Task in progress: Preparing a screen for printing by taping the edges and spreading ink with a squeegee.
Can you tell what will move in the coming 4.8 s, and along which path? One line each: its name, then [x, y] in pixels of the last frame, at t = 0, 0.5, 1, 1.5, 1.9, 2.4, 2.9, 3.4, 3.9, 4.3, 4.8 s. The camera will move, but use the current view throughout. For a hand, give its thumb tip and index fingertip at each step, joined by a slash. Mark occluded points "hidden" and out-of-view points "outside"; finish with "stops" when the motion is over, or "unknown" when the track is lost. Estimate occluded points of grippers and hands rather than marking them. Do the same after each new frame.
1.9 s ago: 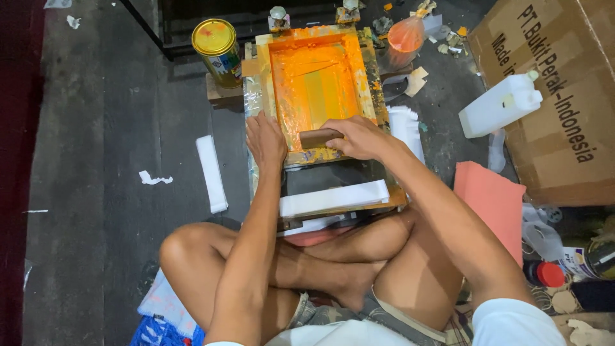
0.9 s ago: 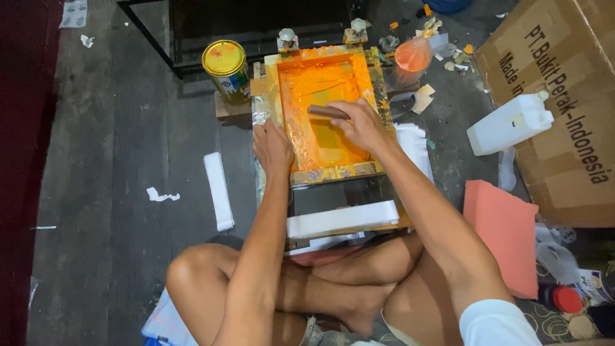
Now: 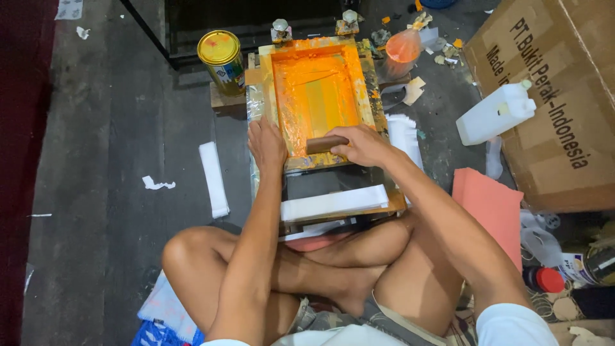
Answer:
brown wooden squeegee: [328, 144] [328, 142] [325, 143] [330, 139] [324, 100] [320, 119] [326, 146] [325, 145] [333, 130] [321, 94] [319, 126]
right hand: [332, 147]/[325, 143] [334, 146]/[327, 141] [331, 148]/[328, 146] [336, 143]/[328, 136] [331, 106]/[323, 95] [328, 123]/[319, 115] [332, 150]/[323, 146] [332, 147]/[326, 145] [340, 137]/[332, 128] [327, 100]/[320, 88] [329, 129]/[319, 121]

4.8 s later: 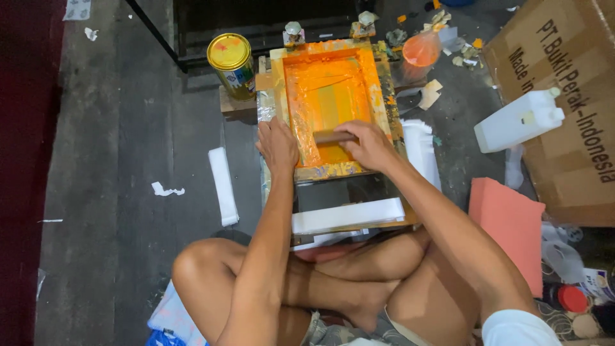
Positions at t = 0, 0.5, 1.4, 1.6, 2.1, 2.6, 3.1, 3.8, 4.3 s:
brown wooden squeegee: [334, 137] [343, 154] [346, 143] [344, 127] [330, 107] [341, 155] [343, 156] [345, 123] [331, 104]
right hand: [344, 141]/[335, 132] [351, 158]/[341, 150] [353, 150]/[346, 140] [355, 129]/[345, 120] [338, 111]/[329, 101] [348, 161]/[339, 152] [349, 161]/[342, 155] [351, 126]/[343, 120] [339, 108]/[329, 99]

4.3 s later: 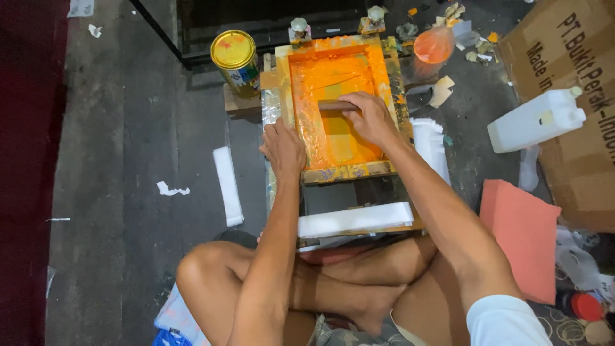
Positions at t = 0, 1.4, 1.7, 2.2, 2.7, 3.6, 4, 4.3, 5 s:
brown wooden squeegee: [339, 106] [351, 163] [351, 142] [339, 102] [344, 140] [349, 165] [350, 124] [342, 104] [344, 146]
left hand: [290, 128]/[282, 121] [287, 129]/[283, 124] [287, 127]/[282, 122] [286, 125]/[280, 120] [290, 129]/[282, 121] [289, 146]/[284, 142] [288, 126]/[283, 125] [285, 112]/[282, 113] [291, 126]/[283, 125]
right hand: [347, 110]/[338, 100] [358, 168]/[349, 161] [358, 148]/[350, 141] [348, 106]/[340, 97] [352, 145]/[343, 135] [357, 170]/[347, 161] [360, 130]/[351, 118] [351, 109]/[342, 97] [354, 150]/[343, 141]

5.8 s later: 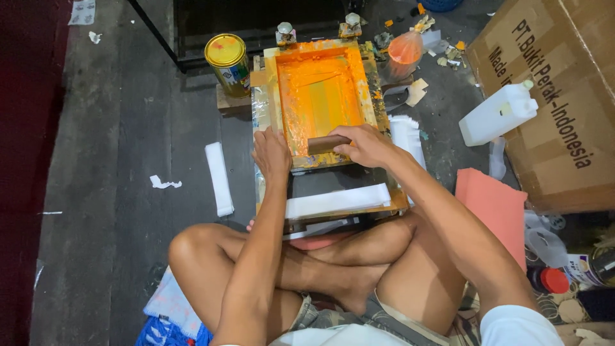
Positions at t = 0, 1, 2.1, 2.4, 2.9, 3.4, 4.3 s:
brown wooden squeegee: [329, 144] [328, 104] [329, 145] [330, 142] [329, 143] [332, 128] [322, 123]
left hand: [279, 131]/[271, 129] [274, 104]/[268, 103] [276, 125]/[270, 123] [275, 127]/[271, 124] [274, 125]/[270, 123] [276, 111]/[269, 111] [277, 111]/[270, 111]
right hand: [337, 147]/[328, 143] [334, 110]/[328, 99] [337, 151]/[327, 143] [337, 146]/[328, 140] [335, 147]/[329, 144] [338, 136]/[332, 126] [331, 128]/[323, 118]

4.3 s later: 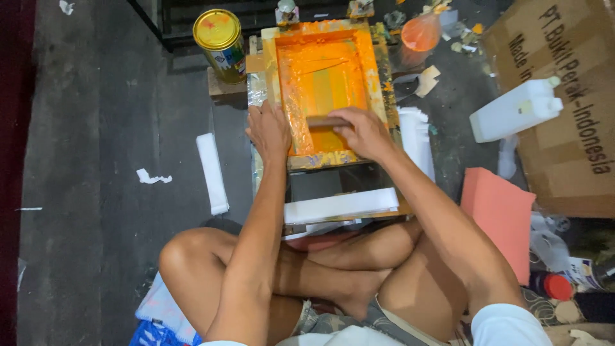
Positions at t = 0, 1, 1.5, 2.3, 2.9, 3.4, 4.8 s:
brown wooden squeegee: [328, 122] [336, 149] [340, 145] [325, 87] [332, 139] [336, 150] [325, 87]
left hand: [276, 105]/[269, 103] [278, 123]/[270, 121] [277, 118]/[270, 117] [272, 100]/[270, 102] [271, 108]/[271, 111] [272, 124]/[270, 125] [276, 103]/[269, 105]
right hand: [338, 127]/[329, 116] [345, 152]/[338, 148] [348, 154]/[341, 143] [334, 91]/[324, 82] [342, 144]/[332, 135] [345, 157]/[334, 148] [334, 94]/[327, 80]

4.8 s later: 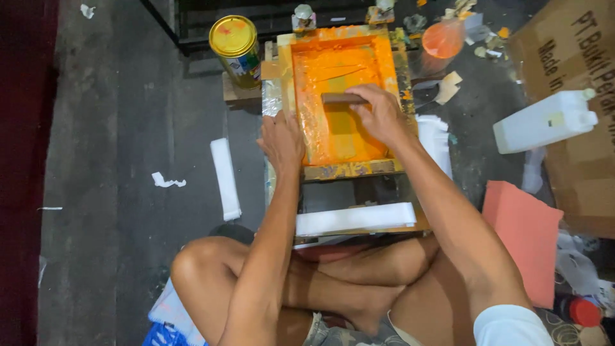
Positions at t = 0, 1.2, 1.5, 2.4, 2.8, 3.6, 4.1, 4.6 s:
brown wooden squeegee: [343, 99] [355, 164] [355, 168] [347, 104] [342, 108] [353, 159] [353, 164] [383, 127]
left hand: [291, 115]/[284, 115] [291, 132]/[282, 129] [291, 131]/[282, 129] [291, 111]/[283, 111] [289, 111]/[282, 109] [288, 133]/[284, 132] stops
right hand: [351, 106]/[345, 92] [364, 168]/[353, 156] [363, 173]/[352, 161] [354, 112]/[347, 98] [351, 114]/[342, 102] [361, 164]/[351, 153] [363, 169]/[353, 162] [379, 144]/[388, 130]

